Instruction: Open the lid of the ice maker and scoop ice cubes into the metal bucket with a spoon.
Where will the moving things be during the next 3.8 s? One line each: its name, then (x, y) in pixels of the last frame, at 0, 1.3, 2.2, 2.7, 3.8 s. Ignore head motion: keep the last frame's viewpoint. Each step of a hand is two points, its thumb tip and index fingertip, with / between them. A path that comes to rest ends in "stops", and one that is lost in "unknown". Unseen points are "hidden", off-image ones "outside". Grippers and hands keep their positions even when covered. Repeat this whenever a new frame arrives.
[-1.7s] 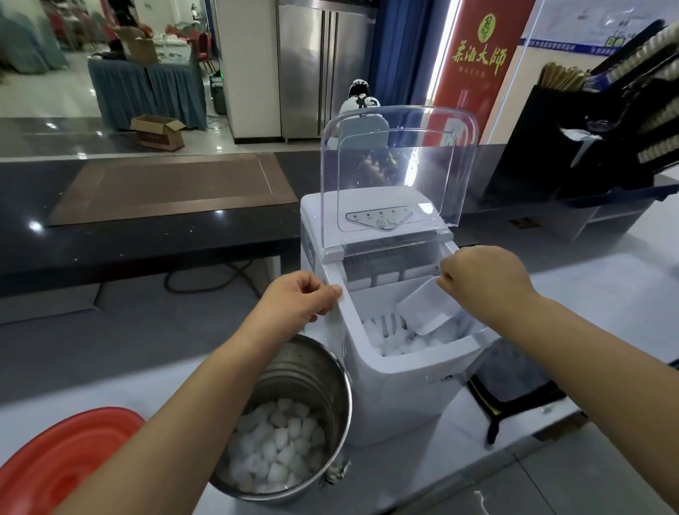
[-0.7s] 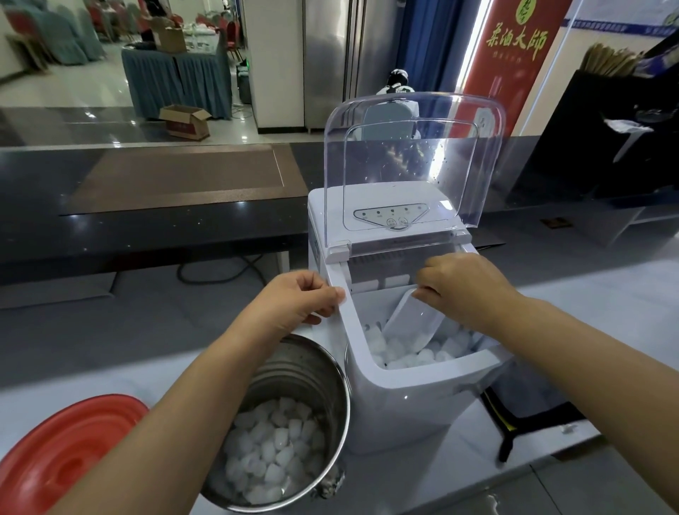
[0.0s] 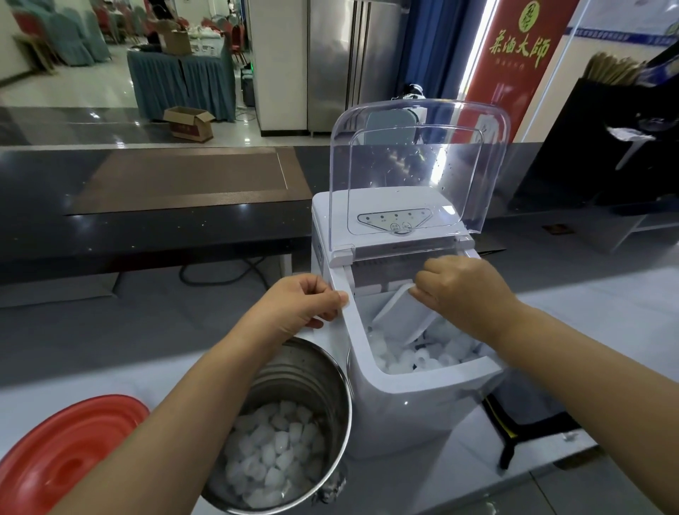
white plastic ice scoop: (405, 315) (401, 337) (411, 322) (412, 307) (256, 429)
left hand: (348, 295)/(332, 302) (346, 295)/(332, 303) (345, 295)/(334, 306) (310, 282)/(311, 301) (214, 315)/(215, 333)
right hand: (413, 285)/(439, 298) (415, 317)/(435, 331) (435, 308)/(451, 325) (441, 297)/(460, 321) (300, 402)/(299, 412)

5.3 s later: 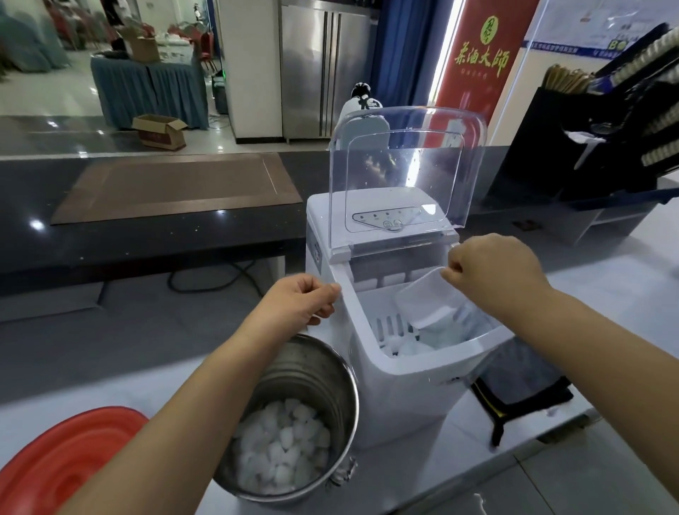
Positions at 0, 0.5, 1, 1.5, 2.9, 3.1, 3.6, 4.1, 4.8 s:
white plastic ice scoop: (430, 299) (410, 322) (398, 343) (401, 330) (409, 309) (415, 310) (398, 298) (299, 361) (266, 394)
left hand: (338, 284)/(332, 299) (349, 288)/(336, 294) (348, 287)/(336, 293) (349, 289)/(337, 295) (348, 289)/(336, 297) (347, 287)/(336, 298) (312, 278)/(313, 301) (249, 292)/(250, 314) (226, 304)/(225, 324)
right hand: (442, 259)/(457, 268) (406, 284)/(412, 283) (396, 322)/(408, 325) (404, 304)/(422, 309) (436, 297)/(453, 311) (442, 301)/(457, 315) (428, 287)/(448, 312) (339, 352)/(351, 381) (298, 353)/(309, 370)

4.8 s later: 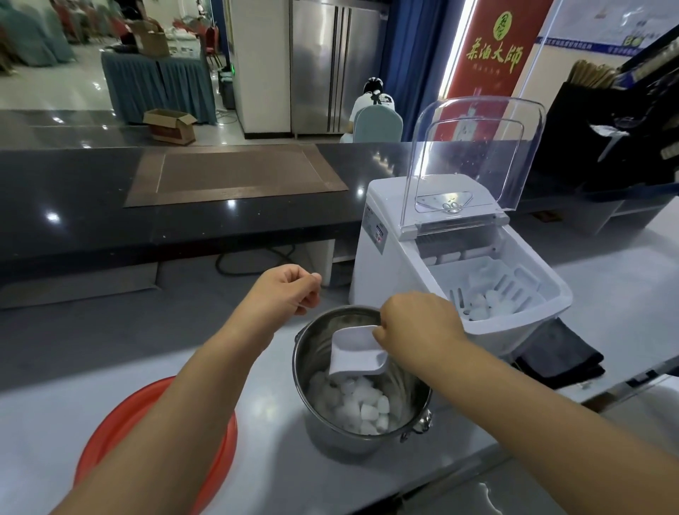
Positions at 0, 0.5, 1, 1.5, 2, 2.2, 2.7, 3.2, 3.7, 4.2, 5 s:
white plastic ice scoop: (358, 351) (404, 307) (508, 268) (510, 280) (489, 297) (481, 302) (464, 307) (462, 300) (467, 289) (468, 264) (373, 338)
left hand: (317, 273)/(319, 290) (350, 266)/(351, 282) (395, 265)/(390, 276) (421, 263)/(410, 267) (419, 263)/(410, 268) (418, 264)/(410, 269) (418, 263)/(410, 269) (417, 263)/(412, 271) (417, 262)/(409, 273) (380, 260)/(381, 271) (309, 261)/(310, 293)
right hand: (384, 316)/(397, 330) (429, 281)/(450, 296) (525, 231)/(536, 241) (526, 250)/(511, 261) (491, 263)/(510, 271) (482, 274)/(508, 280) (475, 286)/(495, 293) (479, 284)/(498, 295) (486, 277)/(506, 285) (488, 253)/(510, 269) (417, 331)/(422, 351)

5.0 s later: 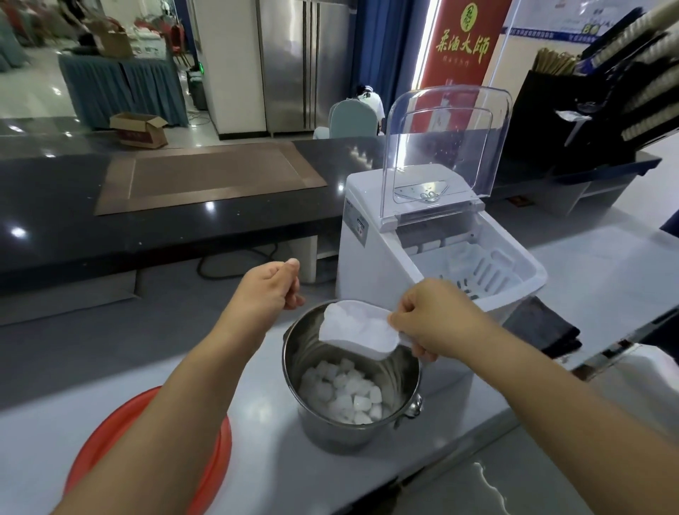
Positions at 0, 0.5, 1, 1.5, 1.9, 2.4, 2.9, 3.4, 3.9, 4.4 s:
white plastic ice scoop: (360, 329) (340, 365) (362, 328) (445, 245) (484, 267) (480, 275) (471, 287) (448, 304) (444, 300) (435, 284)
left hand: (292, 257)/(294, 289) (280, 257)/(279, 292) (307, 252)/(308, 282) (356, 246)/(352, 264) (392, 244)/(384, 257) (393, 244)/(385, 254) (407, 239)/(387, 254) (403, 241)/(382, 259) (393, 245)/(386, 255) (392, 244)/(387, 254)
right hand: (402, 319)/(408, 338) (365, 338)/(365, 337) (373, 300)/(390, 304) (465, 227)/(486, 239) (504, 234)/(513, 245) (486, 241)/(478, 248) (469, 258)/(487, 256) (456, 294)/(467, 298) (456, 286)/(468, 286) (452, 278)/(466, 279)

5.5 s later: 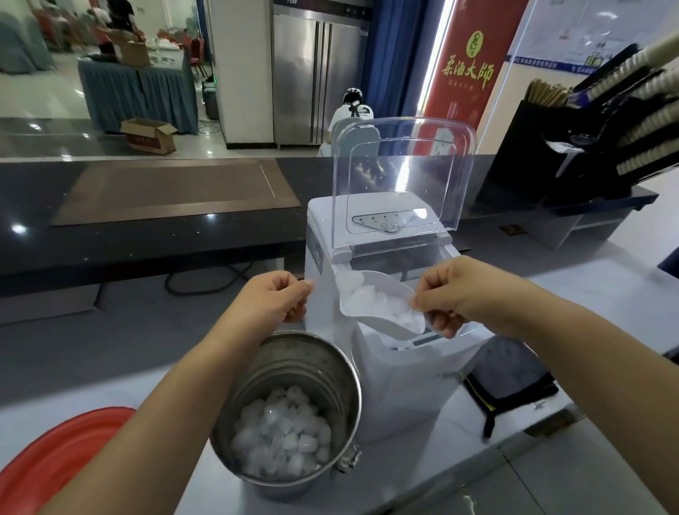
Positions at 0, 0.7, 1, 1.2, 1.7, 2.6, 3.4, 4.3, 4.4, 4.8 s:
white plastic ice scoop: (382, 304) (291, 394) (279, 406) (281, 399) (293, 374) (442, 295) (433, 306) (448, 316) (449, 317) (441, 321)
left hand: (311, 280)/(303, 301) (233, 305)/(229, 329) (216, 316)/(209, 337) (213, 316)/(208, 337) (244, 305)/(242, 324) (343, 278)/(331, 289) (351, 284)/(338, 284) stops
right hand: (412, 307)/(422, 314) (348, 403)/(346, 422) (318, 391)/(323, 405) (308, 372)/(315, 377) (322, 349)/(336, 357) (453, 273)/(467, 274) (447, 290)/(446, 289) (436, 295)/(444, 291) (433, 286)/(440, 283) (445, 285)/(458, 287)

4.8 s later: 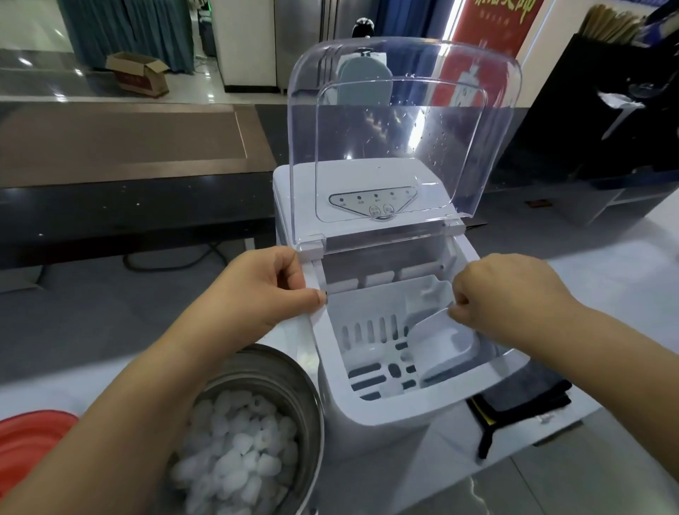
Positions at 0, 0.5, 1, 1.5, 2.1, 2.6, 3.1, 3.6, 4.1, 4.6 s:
white plastic ice scoop: (441, 344) (434, 321) (434, 327) (423, 351) (414, 333) (375, 359) (377, 360) (392, 328) (325, 355) (248, 467)
left hand: (325, 292)/(296, 294) (327, 292)/(297, 294) (326, 292)/(295, 294) (326, 293)/(293, 297) (325, 294)/(295, 296) (325, 294)/(296, 296) (325, 295)/(295, 297) (317, 288)/(291, 300) (219, 293)/(202, 331) (137, 350)/(118, 392)
right hand: (452, 295)/(469, 301) (447, 297)/(463, 297) (443, 303)/(458, 302) (441, 301)/(450, 309) (437, 287)/(460, 305) (389, 325)/(403, 332) (401, 334)/(404, 345) (424, 313)/(427, 322) (377, 347)/(381, 365) (308, 446)/(306, 458)

